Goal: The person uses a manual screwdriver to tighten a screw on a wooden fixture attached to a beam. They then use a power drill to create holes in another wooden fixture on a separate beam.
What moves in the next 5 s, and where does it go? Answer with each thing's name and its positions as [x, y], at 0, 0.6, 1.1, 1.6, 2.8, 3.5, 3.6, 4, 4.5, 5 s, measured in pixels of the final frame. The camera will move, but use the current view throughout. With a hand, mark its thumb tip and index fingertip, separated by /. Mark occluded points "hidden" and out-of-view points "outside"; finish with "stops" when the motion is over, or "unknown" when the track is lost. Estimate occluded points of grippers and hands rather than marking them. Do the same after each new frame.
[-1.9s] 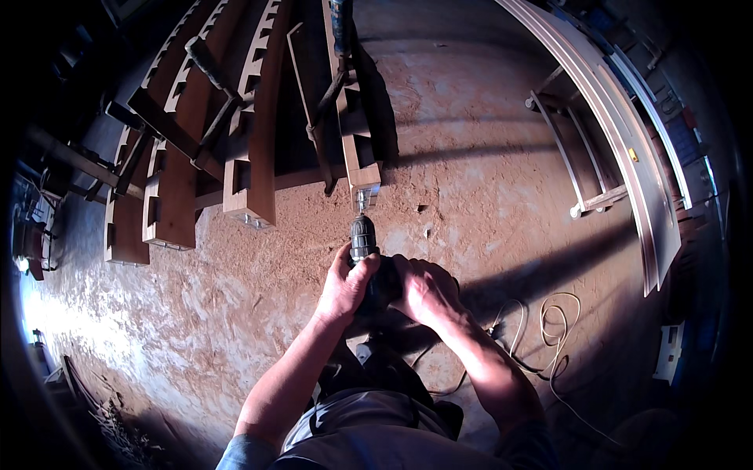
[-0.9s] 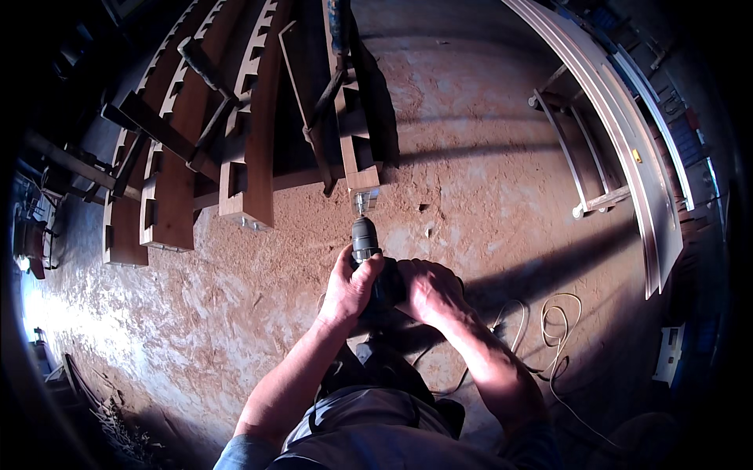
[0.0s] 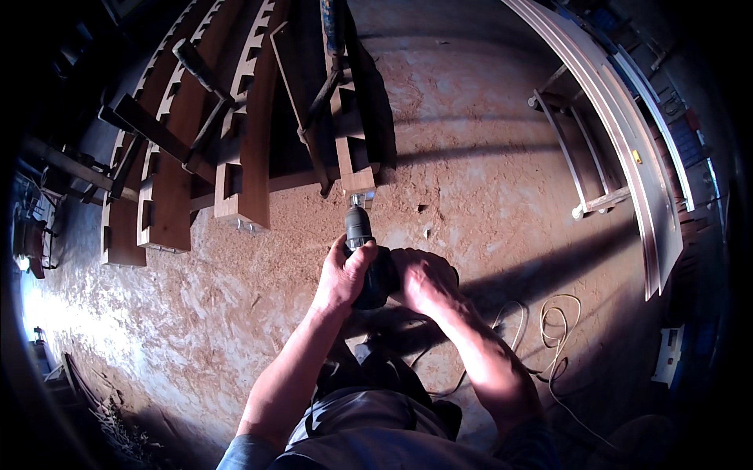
blue and black cordless drill: [368, 260] [376, 288] [380, 276] [378, 273] [380, 270] [379, 261] [379, 260] [378, 252] [384, 291] [374, 279]
left hand: [372, 246]/[360, 236] [381, 278]/[361, 260] [384, 266]/[366, 252] [382, 262]/[365, 248] [386, 257]/[364, 244] [384, 247]/[365, 237] [386, 245]/[366, 237] [382, 237]/[366, 230] [387, 284]/[362, 267] [377, 269]/[361, 256]
right hand: [393, 286]/[399, 262] [398, 312]/[404, 286] [402, 306]/[406, 274] [402, 302]/[405, 269] [406, 297]/[410, 274] [404, 291]/[408, 263] [404, 289]/[407, 261] [398, 275]/[401, 256] [403, 311]/[406, 289] [393, 302]/[397, 278]

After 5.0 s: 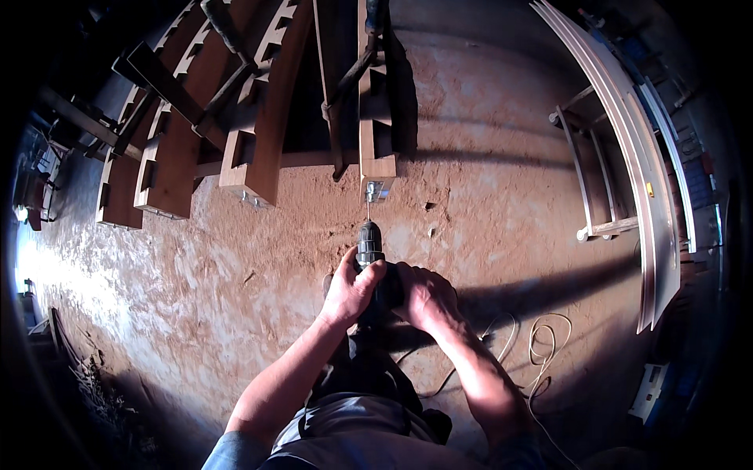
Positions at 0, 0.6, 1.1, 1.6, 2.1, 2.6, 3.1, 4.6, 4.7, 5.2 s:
blue and black cordless drill: [378, 274] [379, 271] [378, 270] [378, 268] [379, 261] [376, 253] [384, 273] stops
left hand: [384, 264]/[367, 248] [385, 259]/[368, 244] [384, 259]/[373, 246] [385, 256]/[363, 241] [385, 248]/[367, 234] [384, 240]/[363, 228] [390, 264]/[369, 247] stops
right hand: [394, 300]/[401, 276] [396, 295]/[403, 271] [397, 296]/[403, 271] [395, 291]/[402, 274] [396, 285]/[403, 266] [392, 278]/[399, 260] [402, 300]/[407, 274] [397, 294]/[409, 271] [397, 295]/[409, 270] [402, 300]/[407, 270]

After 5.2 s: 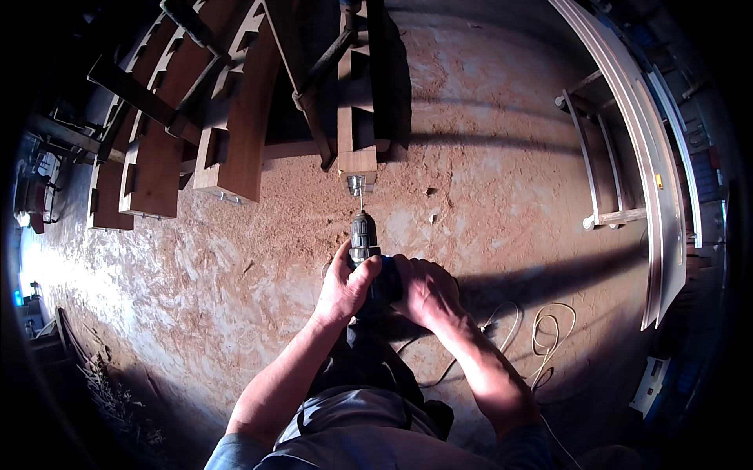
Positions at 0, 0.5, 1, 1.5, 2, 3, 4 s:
blue and black cordless drill: [374, 267] [374, 267] [373, 261] [372, 255] [371, 249] [369, 267] [369, 264]
left hand: [378, 259]/[361, 241] [381, 257]/[361, 239] [379, 252]/[362, 236] [379, 243]/[360, 228] [377, 235]/[361, 224] [373, 258]/[355, 242] [373, 253]/[357, 238]
right hand: [394, 299]/[399, 267] [394, 295]/[401, 272] [387, 283]/[401, 269] [387, 277]/[400, 260] [387, 275]/[398, 254] [386, 292]/[391, 268] [389, 286]/[393, 267]

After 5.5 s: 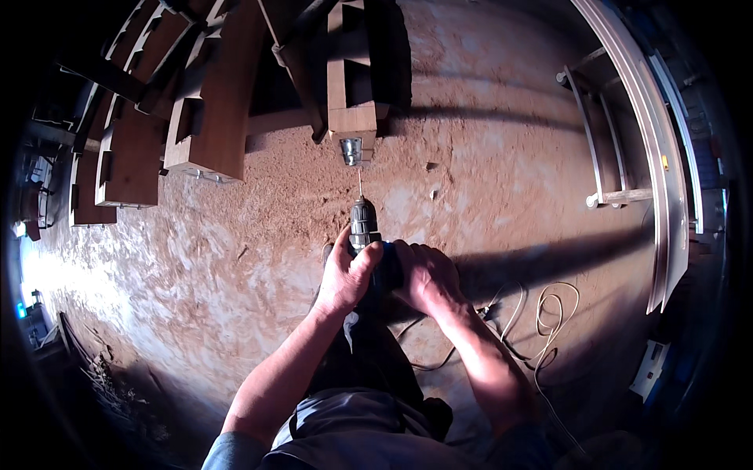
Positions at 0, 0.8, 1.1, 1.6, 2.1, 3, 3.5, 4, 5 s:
blue and black cordless drill: [374, 253] [371, 245] [371, 245] [371, 243] [369, 238] [370, 229] [380, 294] [350, 362] outside
left hand: [380, 245]/[366, 228] [377, 235]/[364, 220] [377, 234]/[363, 221] [377, 232]/[365, 221] [376, 224]/[362, 217] [373, 213]/[365, 210] [381, 295]/[375, 273] [357, 361]/[369, 340] outside
right hand: [391, 281]/[399, 251] [396, 276]/[398, 245] [394, 276]/[398, 246] [390, 269]/[399, 248] [388, 262]/[399, 244] [386, 253]/[398, 235] [400, 316]/[405, 289] [341, 388]/[380, 368] outside

